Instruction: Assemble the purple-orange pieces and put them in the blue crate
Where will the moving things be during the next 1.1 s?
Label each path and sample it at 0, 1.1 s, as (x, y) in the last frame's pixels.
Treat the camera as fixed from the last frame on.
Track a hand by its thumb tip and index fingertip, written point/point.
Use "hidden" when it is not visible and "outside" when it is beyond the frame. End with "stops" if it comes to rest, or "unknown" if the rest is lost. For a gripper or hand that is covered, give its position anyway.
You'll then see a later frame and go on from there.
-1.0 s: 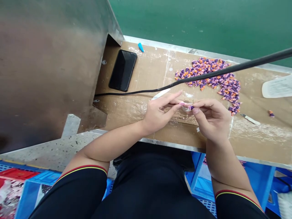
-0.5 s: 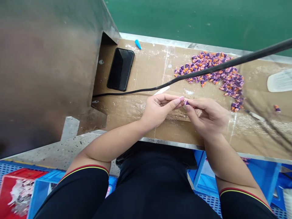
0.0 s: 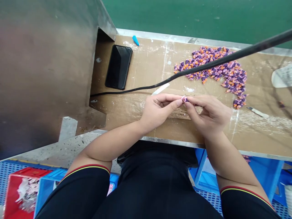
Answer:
left hand: (188, 102)/(185, 100) (186, 108)/(191, 100)

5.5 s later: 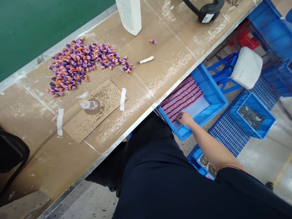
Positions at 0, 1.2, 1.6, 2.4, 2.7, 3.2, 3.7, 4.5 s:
purple-orange piece: hidden hidden hidden (86, 103) (88, 104) (87, 106) (72, 108) (41, 124)
small pink piece: hidden (40, 178) (44, 121) (49, 118) (56, 119) (53, 119) (45, 122) (39, 124)
right hand: (172, 118)/(176, 119) (151, 76)/(151, 81) (109, 70)/(109, 70) (84, 104)/(89, 101) (89, 104)/(89, 107) (88, 104)/(88, 109) (73, 109)/(72, 110) (57, 123)/(43, 126)

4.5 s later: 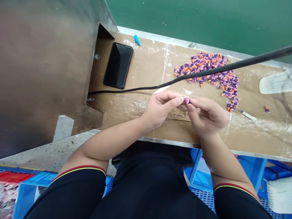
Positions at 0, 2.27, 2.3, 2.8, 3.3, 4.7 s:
purple-orange piece: (188, 101) hidden hidden hidden (239, 135) (233, 134)
small pink piece: (185, 99) (204, 116) (213, 123) (254, 159) hidden hidden
left hand: (188, 100)/(186, 101) (189, 126)/(209, 114) (190, 127)/(211, 116) (189, 120)/(194, 111) (183, 118)/(189, 112) (187, 118)/(192, 117)
right hand: (185, 105)/(187, 104) (201, 117)/(204, 117) (211, 124)/(212, 124) (257, 158)/(250, 155) (228, 134)/(234, 131) (230, 137)/(234, 127)

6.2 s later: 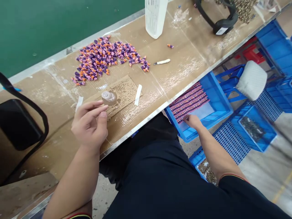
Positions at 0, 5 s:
right hand: (181, 120)/(183, 120) (103, 85)/(103, 87)

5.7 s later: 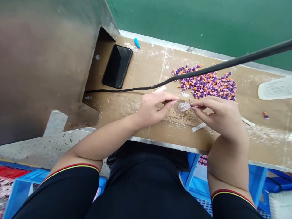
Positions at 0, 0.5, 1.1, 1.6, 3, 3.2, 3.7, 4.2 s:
purple-orange piece: (192, 106) (191, 107) (191, 106) (182, 103) (183, 102) (184, 102) (186, 102) (225, 136)
small pink piece: (176, 100) (176, 100) (176, 98) (178, 99) (182, 100) (182, 99) (185, 99) (224, 134)
left hand: (176, 104)/(180, 102) (179, 104)/(180, 98) (181, 101)/(179, 98) (182, 100)/(178, 101) (180, 108)/(186, 103) (179, 111)/(189, 102) (178, 114)/(190, 101) (177, 112)/(186, 101)
right hand: (193, 107)/(191, 108) (192, 107)/(190, 109) (192, 106)/(190, 108) (181, 107)/(179, 106) (182, 103)/(182, 106) (183, 103)/(182, 105) (185, 103)/(185, 104) (229, 134)/(223, 134)

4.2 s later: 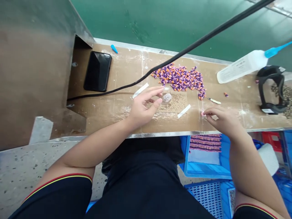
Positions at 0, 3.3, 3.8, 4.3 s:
right hand: (205, 113)/(202, 114) (180, 80)/(178, 82) (174, 94)/(172, 94) (175, 97)/(172, 98)

